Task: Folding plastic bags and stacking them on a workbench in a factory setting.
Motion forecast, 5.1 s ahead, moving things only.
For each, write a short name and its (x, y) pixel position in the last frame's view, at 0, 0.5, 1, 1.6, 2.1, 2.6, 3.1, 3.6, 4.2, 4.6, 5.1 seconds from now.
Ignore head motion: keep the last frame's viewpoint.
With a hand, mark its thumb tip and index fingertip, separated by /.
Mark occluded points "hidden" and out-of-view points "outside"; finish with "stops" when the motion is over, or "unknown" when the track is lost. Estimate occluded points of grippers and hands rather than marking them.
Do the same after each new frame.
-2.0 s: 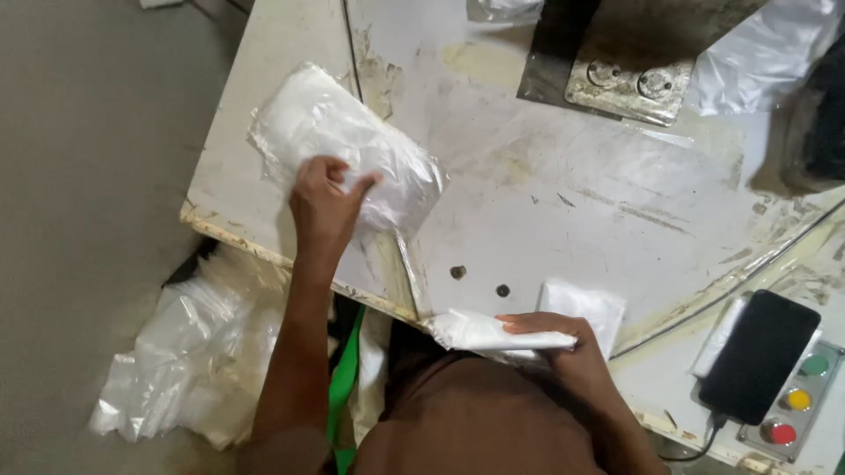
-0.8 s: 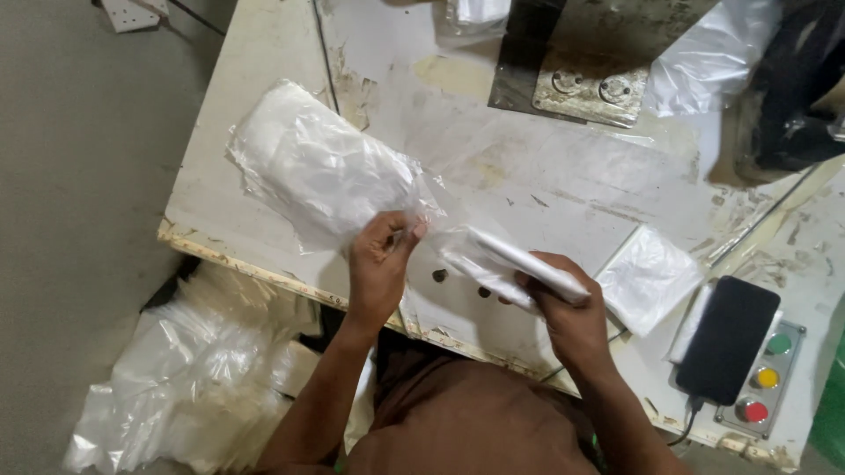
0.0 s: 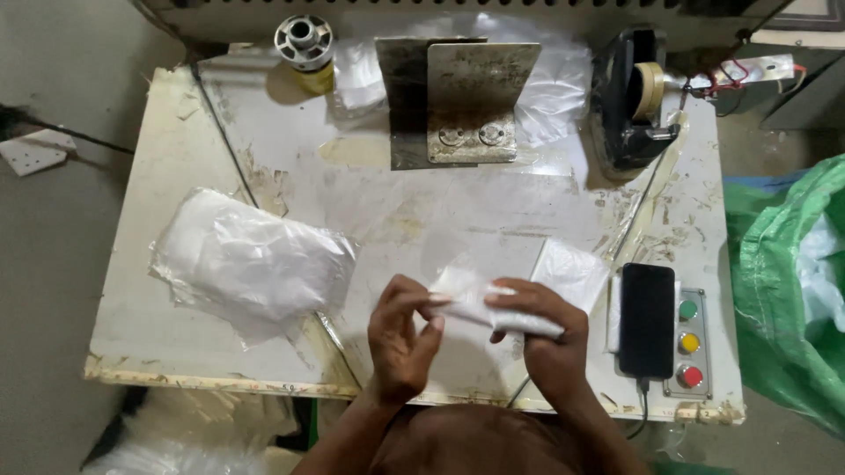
folded bundle of white plastic bags: (495, 306) (458, 256) (452, 304) (459, 300) (464, 323) (484, 367) (485, 373) (484, 367) (482, 285) (505, 287) (565, 330)
clear plastic wrapper bag: (475, 297) (458, 256) hidden hidden hidden hidden hidden hidden hidden hidden hidden
left hand: (439, 317)/(445, 297) (496, 331)/(511, 315) (464, 323)/(449, 277) (461, 311)/(453, 268) (460, 313)/(450, 282) (474, 346)/(473, 317) (476, 341)/(462, 343) (477, 341)/(478, 326) (465, 317)/(496, 297) (494, 314)/(513, 299) (548, 337)/(562, 328)
right hand: (524, 341)/(490, 305) (503, 314)/(492, 299) (480, 291)/(469, 304) (448, 324)/(455, 272) (481, 311)/(477, 281) (491, 342)/(480, 327) (485, 339)/(491, 338) (484, 332)/(490, 337) (647, 107)/(632, 125) (644, 173)/(636, 184) (563, 344)/(579, 336)

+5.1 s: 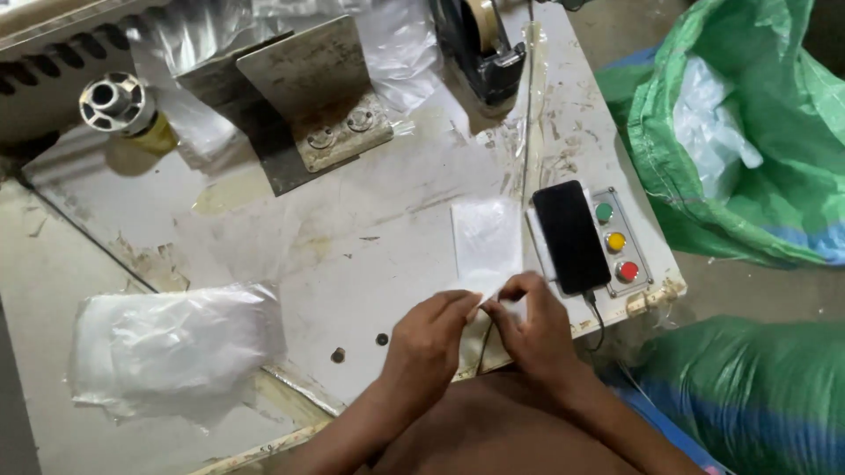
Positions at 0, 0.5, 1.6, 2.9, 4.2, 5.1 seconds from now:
folded bundle of white plastic bags: (486, 293) (481, 240) hidden hidden hidden hidden
wrapped packet of white plastic bags: (486, 239) (480, 282) hidden hidden hidden hidden
bundle of white plastic bags: (198, 121) (198, 121) (198, 121) (190, 77) (376, 346) (430, 419)
bundle of white plastic bags: (400, 53) (400, 53) (400, 53) (405, 14) (440, 178) (440, 178)
left hand: (467, 311)/(477, 295) (481, 264)/(460, 223) (139, 108)/(61, 120) (226, 85)/(219, 78) (361, 366)/(372, 328) (386, 413)/(399, 408)
right hand: (491, 306)/(507, 290) (491, 277)/(539, 219) (447, 124)/(441, 107) (396, 53)/(397, 50) (418, 385)/(377, 297) (458, 428)/(421, 404)

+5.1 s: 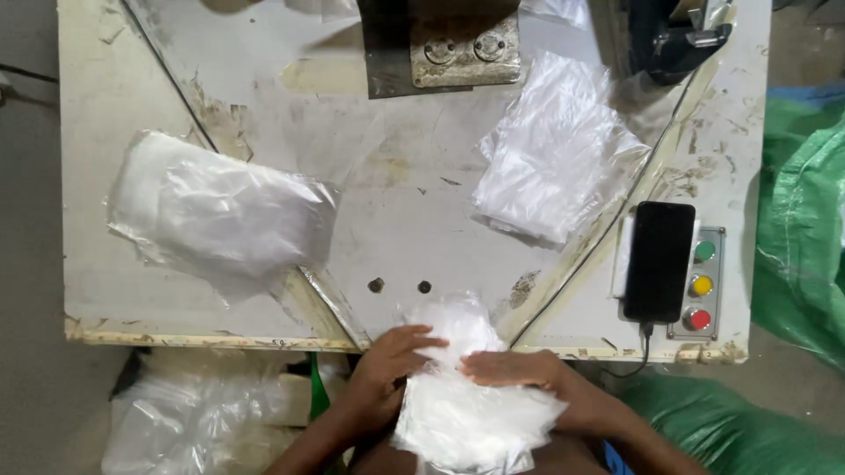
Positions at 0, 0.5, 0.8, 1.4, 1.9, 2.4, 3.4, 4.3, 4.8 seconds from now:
bundle of white plastic bags: (465, 389) (446, 364) (452, 343) (456, 276) (496, 276) (375, 317) (458, 250) (471, 285) (477, 287)
clear plastic wrapper bag: hidden hidden hidden hidden (257, 225) (325, 304) (459, 250) hidden hidden
left hand: (424, 368)/(439, 368) (415, 371)/(430, 380) (439, 345)/(439, 332) (427, 276)/(409, 236) (287, 233)/(275, 234) (411, 336)/(404, 308) (551, 352)/(562, 341) (478, 312)/(472, 261) (476, 299)/(442, 246)
right hand: (512, 419)/(469, 376) (480, 380)/(441, 355) (498, 307)/(449, 331) (479, 311)/(489, 278) (491, 285)/(494, 271) (393, 319)/(383, 294) (519, 265)/(516, 255) (460, 337)/(467, 276) (489, 294)/(490, 256)

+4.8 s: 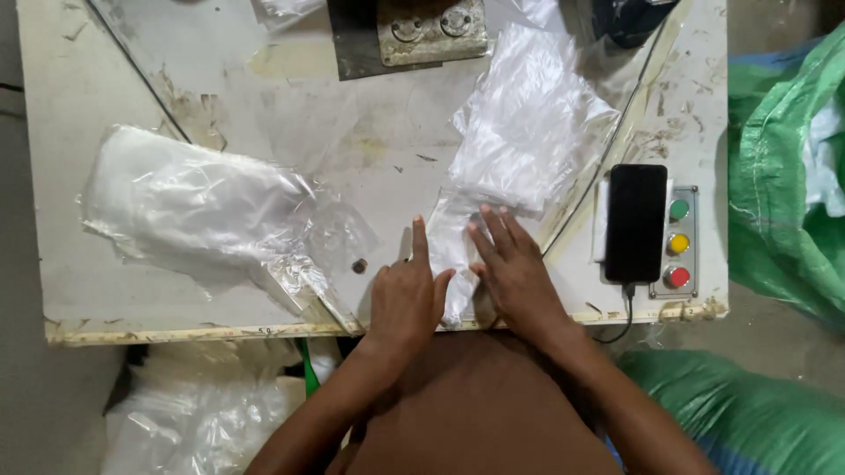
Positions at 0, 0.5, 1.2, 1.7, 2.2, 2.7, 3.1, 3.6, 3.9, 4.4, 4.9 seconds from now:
bundle of white plastic bags: (456, 257) (460, 302) (469, 306) (460, 274) (459, 258) (495, 256) (537, 264) (509, 265) stops
bundle of white plastic bags: (528, 121) (528, 121) (528, 121) (528, 121) (528, 121) (528, 121) (528, 121) (524, 122) (519, 129) (468, 78) (454, 82)
left hand: (456, 270)/(418, 220) (449, 283)/(442, 275) (456, 271)/(448, 266) (439, 265)/(419, 285) (445, 286)/(462, 272) (480, 289)/(498, 277) (538, 292)/(556, 281) (475, 116)/(462, 112) (460, 145)/(473, 127) (483, 121)/(469, 109) (477, 173)/(446, 124)
right hand: (468, 264)/(466, 226) (464, 268)/(448, 267) (463, 268)/(467, 276) (467, 257)/(461, 246) outside (605, 125)/(598, 95) (559, 295)/(577, 293) (537, 100)/(573, 116) (533, 101)/(551, 127) (483, 103)/(505, 96) (466, 90)/(469, 95)

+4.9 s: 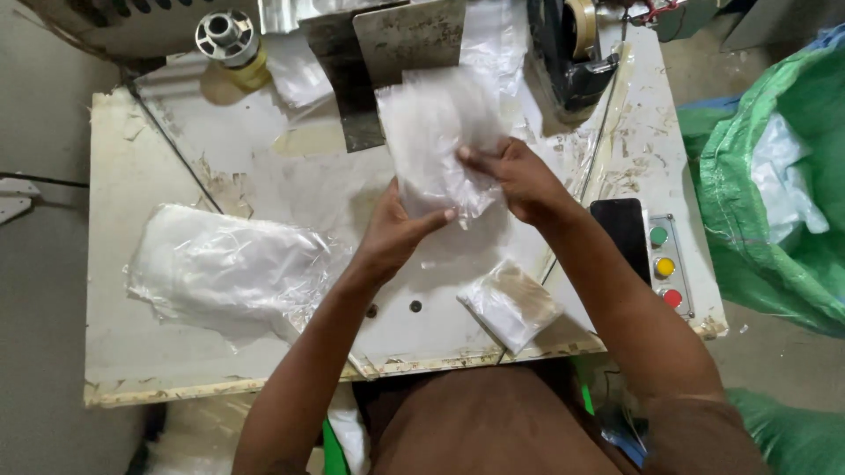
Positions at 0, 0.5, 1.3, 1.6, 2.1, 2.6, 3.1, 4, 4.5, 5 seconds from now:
bundle of white plastic bags: (442, 145) (465, 374) (450, 379) (456, 310) (481, 295) (464, 248) (504, 256) (521, 268) (378, 271) (424, 279)
clear plastic wrapper bag: (329, 300) (329, 300) (329, 300) (329, 300) (329, 300) (331, 279) (376, 273) (458, 287) (370, 269) hidden
left hand: (466, 214)/(437, 178) (436, 365)/(442, 359) (443, 385)/(440, 361) (430, 297)/(407, 269) (405, 271)/(386, 230) (350, 283)/(357, 286) (379, 277)/(372, 267) (410, 308)/(435, 280) (449, 270)/(448, 265) (426, 287)/(404, 248)
right hand: (451, 151)/(454, 155) (493, 385)/(467, 374) (462, 339)/(442, 365) (461, 310)/(456, 296) (464, 324)/(462, 290) (455, 266)/(447, 240) (502, 270)/(502, 242) (515, 290)/(513, 256) (448, 272)/(441, 295) (443, 281)/(440, 281)

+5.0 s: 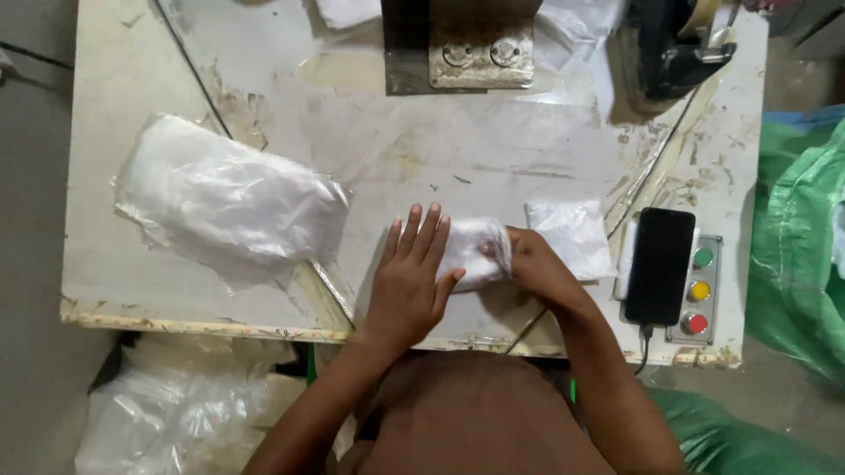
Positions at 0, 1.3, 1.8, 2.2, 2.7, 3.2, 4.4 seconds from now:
bundle of white plastic bags: (570, 237) (570, 237) (570, 237) (570, 237) (570, 237) (570, 237) (570, 287)
bundle of white plastic bags: (456, 253) (467, 272) (484, 327) (502, 258) (496, 238) (515, 239) (591, 252)
left hand: (465, 269)/(448, 219) (468, 273)/(455, 236) (476, 305)/(479, 279) (480, 263)/(472, 281) (474, 270)/(495, 251) (497, 273)/(516, 255) (584, 266)/(583, 226)
right hand: (476, 260)/(472, 259) (486, 265)/(483, 230) (496, 307)/(487, 302) (511, 257)/(507, 240) (678, 30)/(724, 16) (742, 19)/(718, 41) (575, 275)/(628, 230)

